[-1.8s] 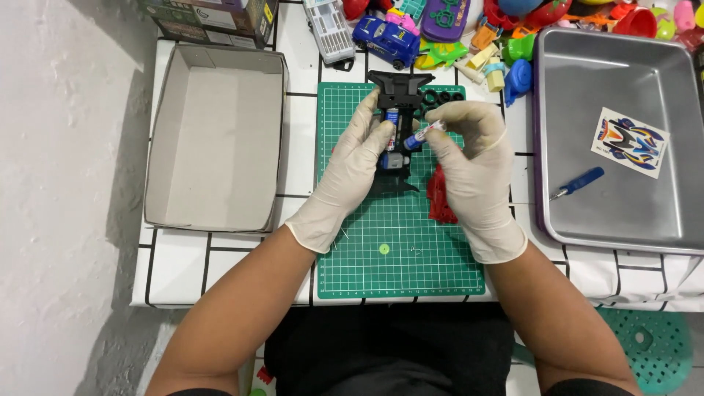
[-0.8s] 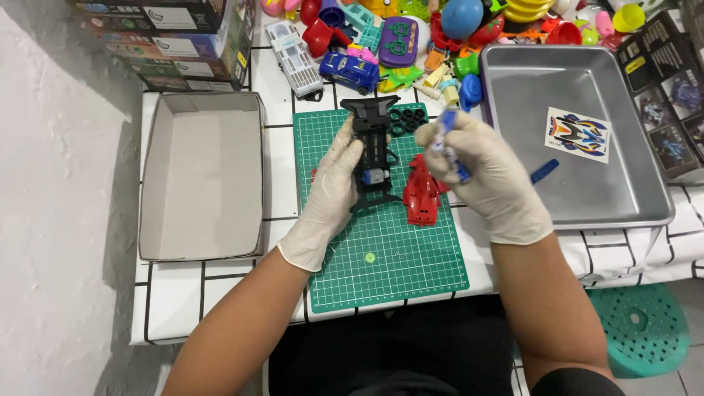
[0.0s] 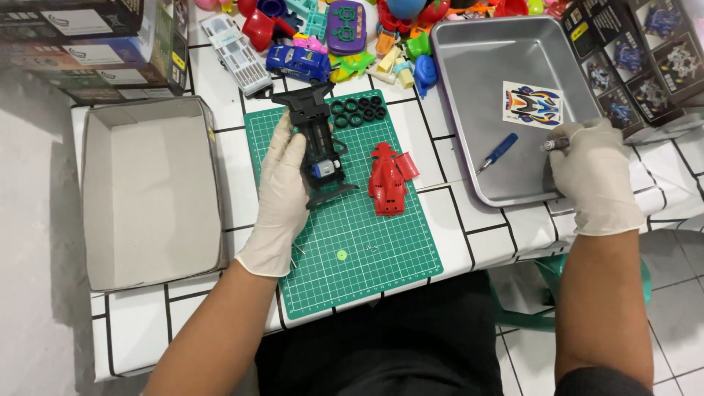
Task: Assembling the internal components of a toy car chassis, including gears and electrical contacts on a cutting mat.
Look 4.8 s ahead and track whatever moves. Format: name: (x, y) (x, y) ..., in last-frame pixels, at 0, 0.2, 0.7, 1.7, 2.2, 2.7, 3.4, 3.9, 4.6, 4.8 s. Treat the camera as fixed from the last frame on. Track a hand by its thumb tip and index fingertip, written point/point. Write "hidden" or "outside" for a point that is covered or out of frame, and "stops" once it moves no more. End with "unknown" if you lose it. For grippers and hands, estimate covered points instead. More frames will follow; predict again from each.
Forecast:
black toy car chassis: (318, 145) (315, 144) (316, 147) (327, 169) (327, 183) (325, 185) (333, 188) stops
blue and white battery: (510, 162) (528, 164) (565, 167) stops
left hand: (301, 138)/(290, 110) (297, 139)/(287, 109) (298, 142)/(287, 113) (294, 140)/(294, 142) (294, 144)/(300, 147) (300, 145)/(304, 147) (329, 150)/(327, 150) (345, 115)/(338, 116) (344, 112)/(337, 113) (345, 118)/(343, 108)
right hand: (560, 152)/(552, 142) (543, 126)/(542, 102) (375, 181)/(375, 124) (351, 221)/(335, 163) (350, 234)/(332, 181) (349, 226)/(342, 193) (401, 141)/(394, 121) (389, 112)/(384, 101) stops

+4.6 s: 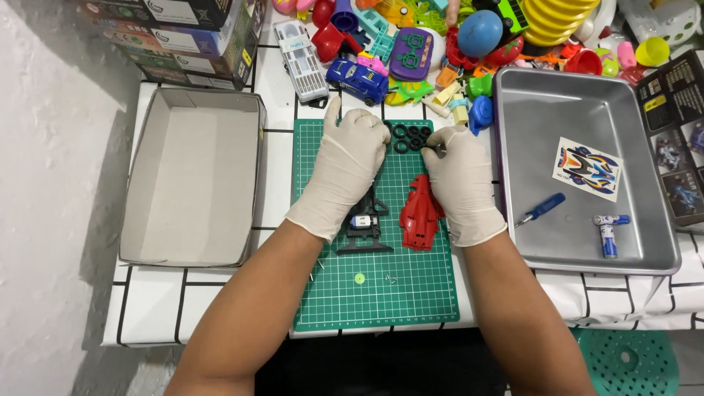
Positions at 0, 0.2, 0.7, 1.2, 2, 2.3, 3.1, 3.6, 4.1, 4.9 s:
black rubber tire: (389, 136) (390, 136) (400, 139) (405, 138) (409, 137) (406, 138) hidden hidden hidden hidden
black wheel rim: (430, 145) (431, 144) (409, 143) (413, 143) (412, 136) (408, 138) hidden hidden hidden hidden
left hand: (390, 137)/(383, 136) (391, 144)/(391, 135) (407, 149)/(408, 122) (410, 148)/(410, 122) (408, 145)/(410, 120) (409, 145)/(410, 124) (375, 122)/(376, 110) (382, 125)/(382, 130) (386, 128)/(385, 125) (402, 143)/(402, 116)
right hand: (427, 151)/(429, 141) (431, 149)/(431, 137) (406, 149)/(413, 129) (407, 146)/(417, 131) (411, 143)/(420, 122) (409, 144)/(417, 125) (411, 139)/(415, 113) (390, 152)/(386, 140) (423, 154)/(414, 137) (404, 145)/(411, 126)

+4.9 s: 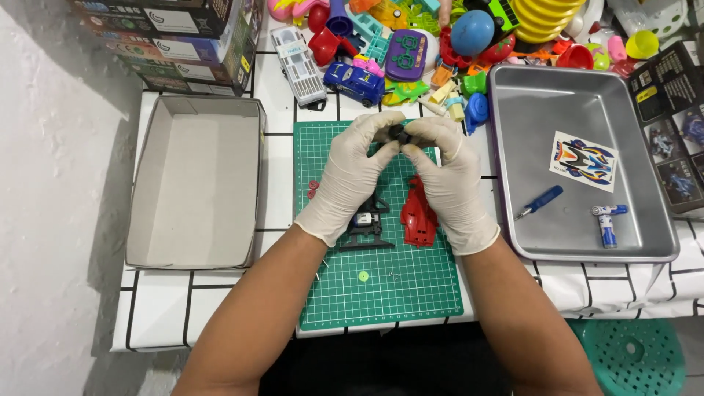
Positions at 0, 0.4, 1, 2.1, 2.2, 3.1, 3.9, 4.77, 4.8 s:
black rubber tire: hidden hidden hidden (391, 118) (381, 118) hidden (393, 130) (399, 130) (400, 129)
black wheel rim: hidden hidden hidden hidden (424, 132) (434, 127) (414, 132) (406, 133) (406, 132)
left hand: (401, 142)/(401, 115) (400, 139)/(403, 114) (408, 139)/(407, 113) (384, 115)/(389, 105) (376, 114)/(381, 108) (406, 147)/(398, 137) (399, 138)/(393, 108) (396, 136)/(400, 113) (398, 137)/(401, 113)
right hand: (404, 143)/(410, 124) (406, 140)/(414, 123) (408, 140)/(416, 118) (426, 122)/(428, 100) (437, 130)/(429, 109) (431, 133)/(432, 118) (411, 138)/(417, 120) (401, 139)/(412, 124) (401, 138)/(412, 124)

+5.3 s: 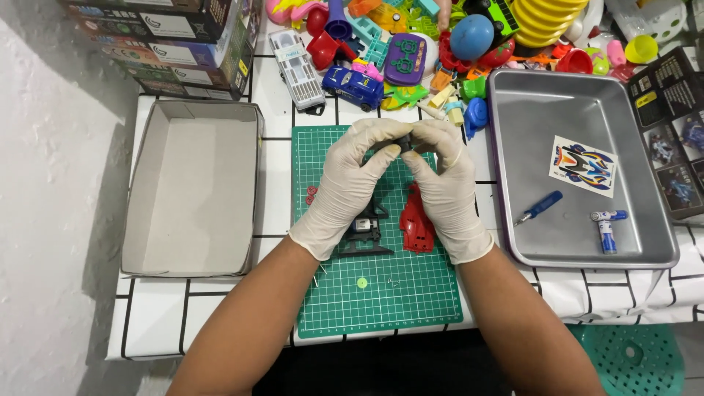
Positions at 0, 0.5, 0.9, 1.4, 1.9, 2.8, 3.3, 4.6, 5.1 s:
black rubber tire: hidden hidden hidden hidden hidden hidden (381, 133) (396, 141) (401, 144)
black wheel rim: hidden hidden hidden hidden hidden (434, 134) (400, 145) stops
left hand: (403, 145)/(405, 122) (407, 150)/(407, 126) (409, 151)/(413, 132) (402, 147)/(406, 133) (394, 145)/(397, 140) (391, 135)/(395, 130) (378, 137)/(380, 115) (397, 150)/(395, 123) (395, 148)/(398, 129)
right hand: (401, 149)/(413, 126) (407, 152)/(421, 131) (411, 152)/(425, 139) (408, 149)/(417, 140) (410, 144)/(405, 123) (429, 140)/(431, 122) (394, 151)/(403, 133) (394, 149)/(404, 125) (396, 150)/(407, 133)

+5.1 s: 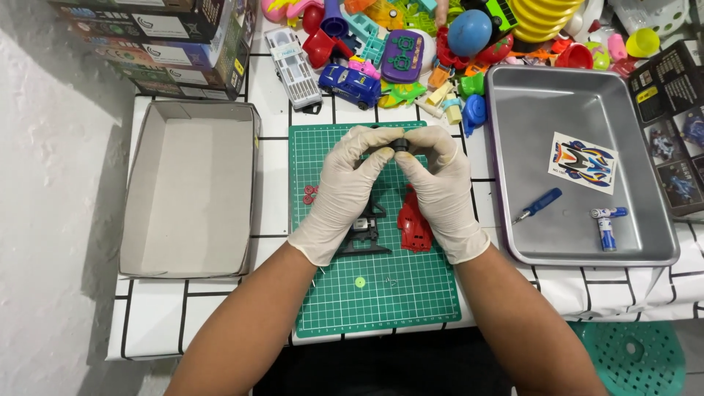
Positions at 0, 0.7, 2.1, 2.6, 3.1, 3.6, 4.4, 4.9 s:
thin metal axle: (310, 278) (310, 278) (310, 278) (310, 278) (310, 278) (310, 278) (310, 278) (292, 283)
left hand: (395, 149)/(398, 130) (390, 142)/(389, 135) (369, 142)/(377, 124) (383, 151)/(397, 135) (351, 151)/(362, 148) (349, 158)/(355, 146) (315, 288)/(312, 274) (315, 274)/(290, 278)
right hand: (396, 150)/(406, 134) (386, 156)/(396, 131) (405, 159)/(398, 136) (412, 155)/(403, 135) (395, 163)/(384, 148) (401, 154)/(392, 144) (419, 147)/(421, 159) (416, 148)/(418, 158)

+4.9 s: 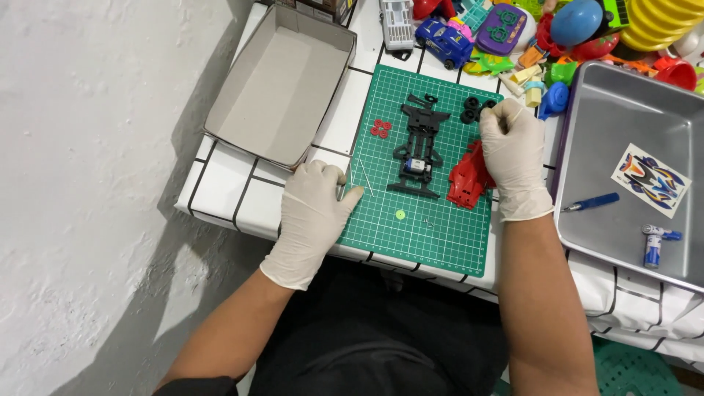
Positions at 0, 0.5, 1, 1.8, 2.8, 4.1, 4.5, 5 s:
thin metal axle: (343, 189) (414, 148) (498, 99) hidden (464, 103) hidden hidden hidden
left hand: (363, 191)/(340, 187) (369, 158)/(363, 164) (498, 99)/(493, 96) (464, 107)/(478, 91) (455, 99)/(474, 78) (453, 101)/(467, 81) (454, 103)/(464, 87) (426, 140)/(432, 135)
right hand: (488, 112)/(486, 122) (499, 103)/(495, 103) (515, 89)/(513, 86) (501, 106)/(506, 92) (469, 119)/(466, 109) (470, 117)/(478, 87) (459, 111)/(467, 93) (504, 97)/(518, 85)

